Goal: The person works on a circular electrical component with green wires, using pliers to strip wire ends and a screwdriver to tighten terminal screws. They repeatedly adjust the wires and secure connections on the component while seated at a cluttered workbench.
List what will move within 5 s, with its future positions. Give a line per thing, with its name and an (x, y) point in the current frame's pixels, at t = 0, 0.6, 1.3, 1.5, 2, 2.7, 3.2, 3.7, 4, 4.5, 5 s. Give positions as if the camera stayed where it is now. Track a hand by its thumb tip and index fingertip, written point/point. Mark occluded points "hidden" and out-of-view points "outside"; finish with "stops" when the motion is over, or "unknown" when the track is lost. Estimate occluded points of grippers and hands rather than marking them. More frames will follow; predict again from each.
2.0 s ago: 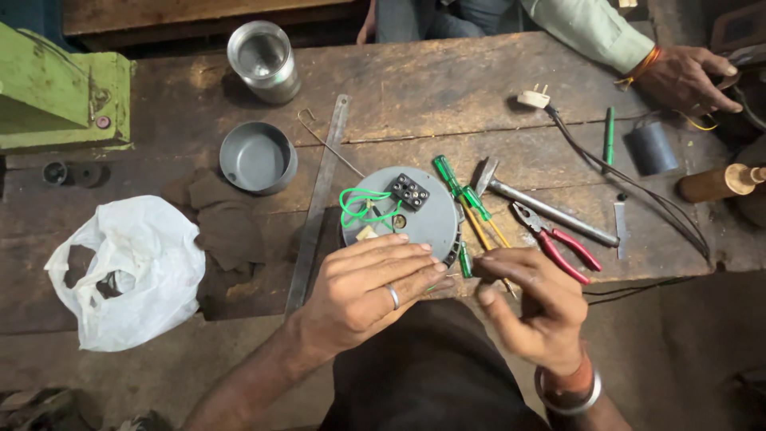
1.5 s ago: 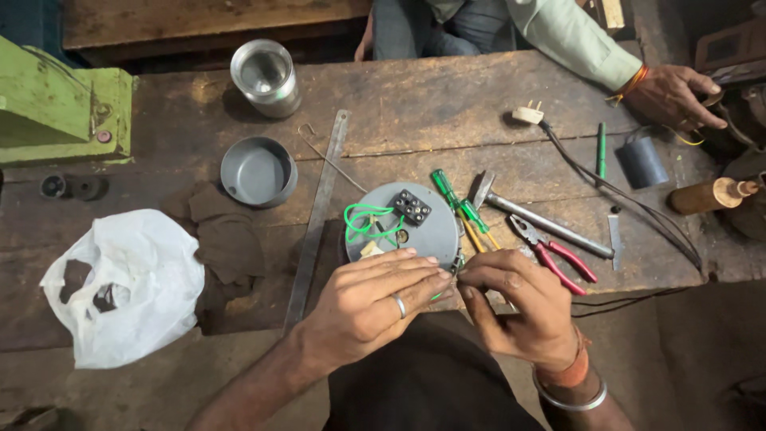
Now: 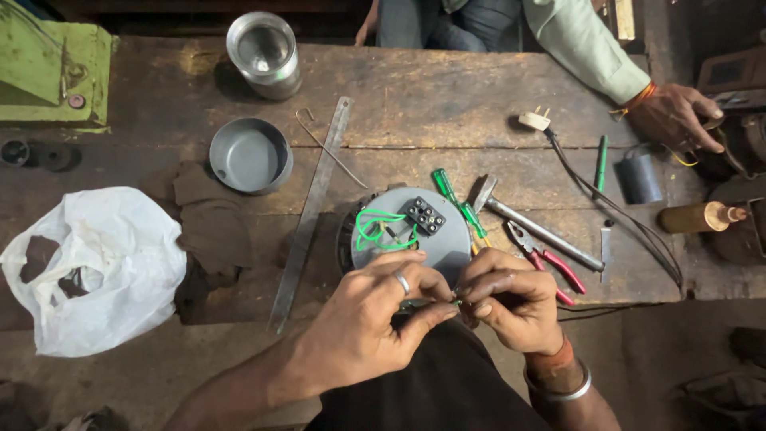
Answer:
round grey motor with green wires: (409, 239) (414, 237) (413, 233) (413, 230) (415, 227) (422, 226) (420, 240) (412, 243) (412, 244) (407, 240) (404, 239)
green-handled screwdriver with long yellow shaft: (485, 239) (485, 239) (485, 239) (485, 239) (485, 239) (485, 239) (485, 239) (485, 239) (489, 243) (496, 248) (600, 265)
white cylindrical capacitor: hidden hidden hidden hidden (384, 261) (375, 269) (371, 265) (354, 247) (352, 246) stops
left hand: (451, 313)/(438, 294) (450, 315)/(441, 288) (439, 312)/(458, 285) (442, 304)/(457, 283) (446, 301)/(458, 278) (444, 289)/(448, 274) (434, 295)/(436, 285) (425, 288)/(427, 273) (418, 278)/(415, 263) (420, 266)/(412, 254) (416, 266)/(410, 252)
right hand: (479, 305)/(469, 298) (468, 298)/(464, 292) (483, 291)/(474, 288) (519, 285)/(478, 269) (487, 295)/(477, 292) (531, 202)/(522, 193) (487, 249)/(463, 203) (502, 230)/(510, 223) (492, 240)/(496, 228) (485, 243)/(485, 223) (684, 275)/(719, 247)

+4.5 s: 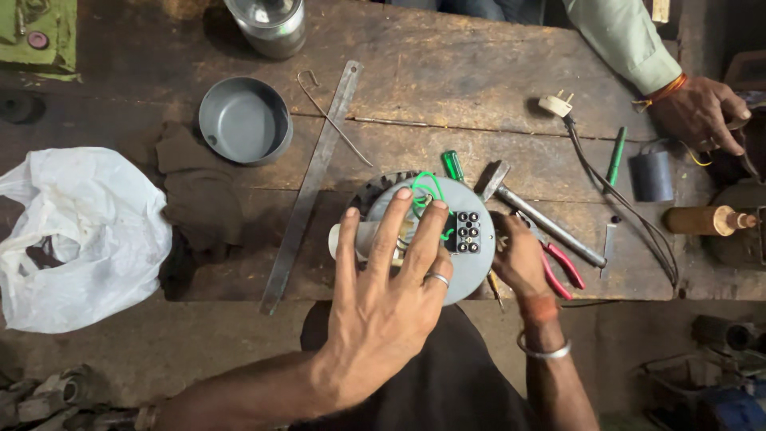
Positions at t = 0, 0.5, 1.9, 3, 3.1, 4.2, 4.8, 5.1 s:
round grey motor with green wires: (427, 241) (424, 238) (413, 253) (410, 247) (410, 247) (417, 235) (421, 239) (428, 237)
green-handled screwdriver with long yellow shaft: (505, 245) (646, 297) (618, 417) (564, 344) (587, 347) (582, 287) (577, 310) (596, 289)
white cylindrical capacitor: (360, 241) (359, 241) (366, 243) (369, 240) (371, 240) (376, 233) (373, 237) (380, 235)
left hand: (440, 271)/(431, 256) (435, 271)/(429, 254) (421, 288)/(428, 258) (430, 280)/(433, 255) (431, 280)/(434, 254) (435, 288)/(425, 261) (446, 276)/(435, 249) (433, 278)/(426, 271)
right hand: (488, 234)/(489, 213) (723, 309)/outside (680, 291)/outside (585, 266)/(593, 247) (597, 253)/(604, 234) (655, 285)/(645, 245) (629, 298)/(638, 254) (650, 265)/(663, 224)

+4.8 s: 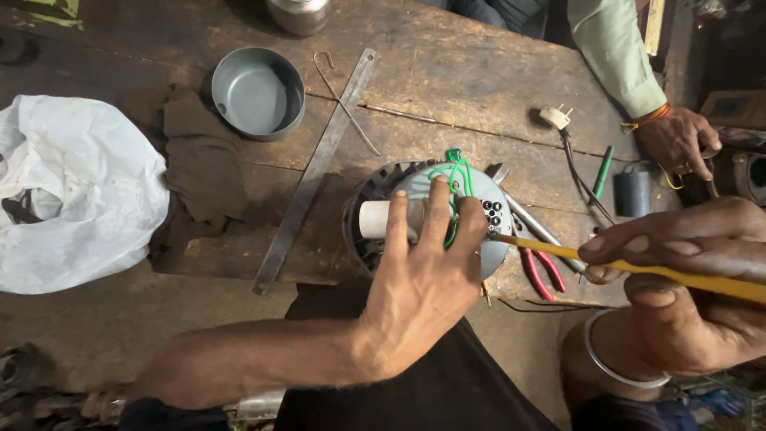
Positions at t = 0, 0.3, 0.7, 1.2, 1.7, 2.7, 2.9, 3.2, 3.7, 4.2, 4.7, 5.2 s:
green-handled screwdriver with long yellow shaft: (670, 274) (681, 254) (672, 258) (653, 245) (658, 246) (691, 254) (723, 251) (728, 247) (726, 244) (727, 238) (719, 262) (721, 268)
white cylindrical capacitor: (391, 219) (396, 218) (388, 221) (388, 211) (386, 211) (392, 218) (398, 219) (403, 221) (400, 219) (403, 215) stops
left hand: (460, 263)/(454, 236) (445, 265)/(439, 258) (449, 265)/(449, 246) (469, 252)/(458, 246) (470, 256)/(456, 249) (466, 255)/(461, 238) (466, 257)/(463, 241) (459, 258)/(462, 243) (467, 257)/(464, 241) stops
right hand: (665, 282)/(671, 244) (683, 254)/(694, 220) (667, 256)/(672, 225) (717, 253)/(705, 241) (711, 266)/(694, 254) (644, 244)/(683, 205) (613, 237)/(668, 209) (633, 249)/(659, 213) (615, 250)/(643, 220) (632, 251)/(661, 203) (632, 265)/(636, 217) (631, 261)/(652, 228)

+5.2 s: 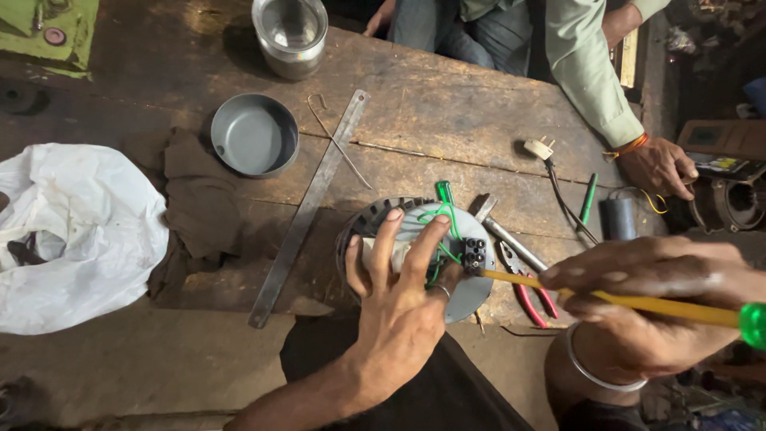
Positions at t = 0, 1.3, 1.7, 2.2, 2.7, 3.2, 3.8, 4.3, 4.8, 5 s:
round grey motor with green wires: (425, 261) (428, 262) (438, 264) (432, 279) (417, 285) (422, 284) (429, 281) (428, 280) (427, 273) (421, 274)
green-handled screwdriver with long yellow shaft: (670, 309) (678, 314) (641, 284) (648, 332) (640, 275) (615, 305) (630, 291) (603, 330) (645, 306) (613, 308)
white cylindrical capacitor: (390, 255) (380, 255) (392, 254) (368, 266) (368, 271) (385, 267) (412, 274) (419, 273) (418, 263) (418, 266)
left hand: (455, 287)/(453, 277) (442, 287)/(450, 274) (454, 293)/(457, 276) (491, 307)/(494, 288) (386, 274)/(387, 232) (426, 313)/(426, 258) (453, 283)/(430, 264) (419, 263)/(433, 250) (419, 300)/(424, 244) (413, 302)/(426, 250)
right hand: (593, 302)/(609, 271) (564, 305)/(564, 284) (535, 278)/(564, 268) (610, 239)/(660, 208) (697, 227)/(749, 215) (716, 234)/outside (718, 144)/outside (756, 159)/outside (737, 186)/outside (735, 232)/outside

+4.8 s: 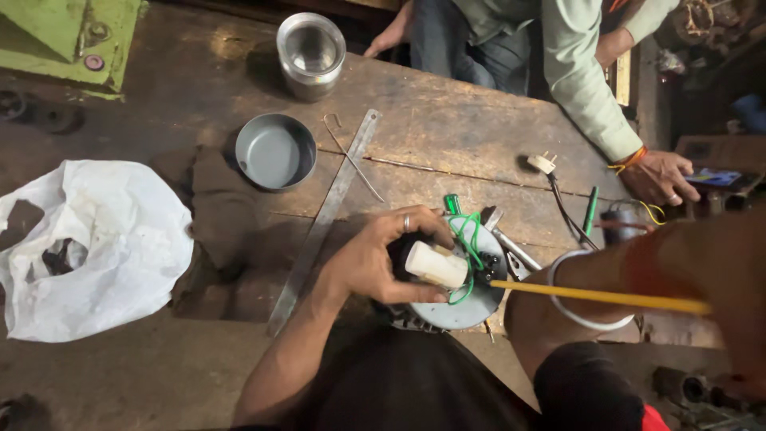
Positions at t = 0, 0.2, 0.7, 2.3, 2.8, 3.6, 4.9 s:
round grey motor with green wires: (446, 274) (441, 274) (445, 272) (448, 266) (450, 266) (457, 272) (505, 265)
green-handled screwdriver with long yellow shaft: (658, 303) (624, 303) (658, 313) hidden (661, 324) (670, 301) (528, 272)
left hand: (439, 300)/(444, 247) (434, 302)/(446, 252) (439, 299)/(443, 251) (442, 303)/(442, 256) (445, 301)/(443, 253) (442, 300)/(445, 252) (422, 276)/(421, 235)
right hand: (739, 187)/outside (740, 229)/outside (753, 191)/outside unknown

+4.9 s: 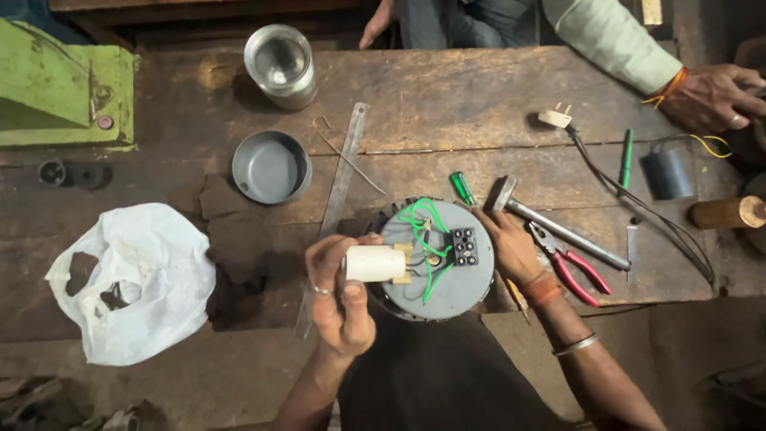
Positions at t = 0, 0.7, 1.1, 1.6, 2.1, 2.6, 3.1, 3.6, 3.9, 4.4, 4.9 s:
round grey motor with green wires: (434, 260) (434, 260) (434, 260) (434, 260) (416, 264) (419, 267) (429, 273) (435, 265) (428, 261) (412, 268) (412, 268)
green-handled screwdriver with long yellow shaft: (507, 251) (508, 254) (510, 250) (513, 235) stops
green-handled screwdriver with darker yellow shaft: (469, 199) (469, 199) (469, 199) (476, 211) (562, 231) (498, 260) (496, 270) (513, 255) (503, 220) hidden hidden
white cylindrical capacitor: (375, 263) (379, 274) (463, 306) (443, 236) (443, 236) (443, 236) (443, 236) (443, 236) (443, 236) (443, 236) (419, 244)
left hand: (360, 282)/(354, 241) (402, 290)/(379, 251) (477, 313)/(467, 267) (415, 277)/(392, 214) (409, 274)/(378, 251) (409, 274)/(383, 249) (410, 283)/(409, 258) (412, 286)/(411, 258) (406, 283)/(383, 256) (398, 302)/(376, 245) (433, 314)/(385, 228)
right hand: (485, 237)/(477, 210) (491, 232)/(492, 209) (493, 231)/(493, 206) (490, 249)/(491, 230) (557, 236)/(548, 220) (440, 345)/(466, 227) (442, 333)/(464, 236) (487, 291)/(498, 229) (502, 238)/(505, 226) (486, 242)/(495, 225) (411, 276)/(423, 205)

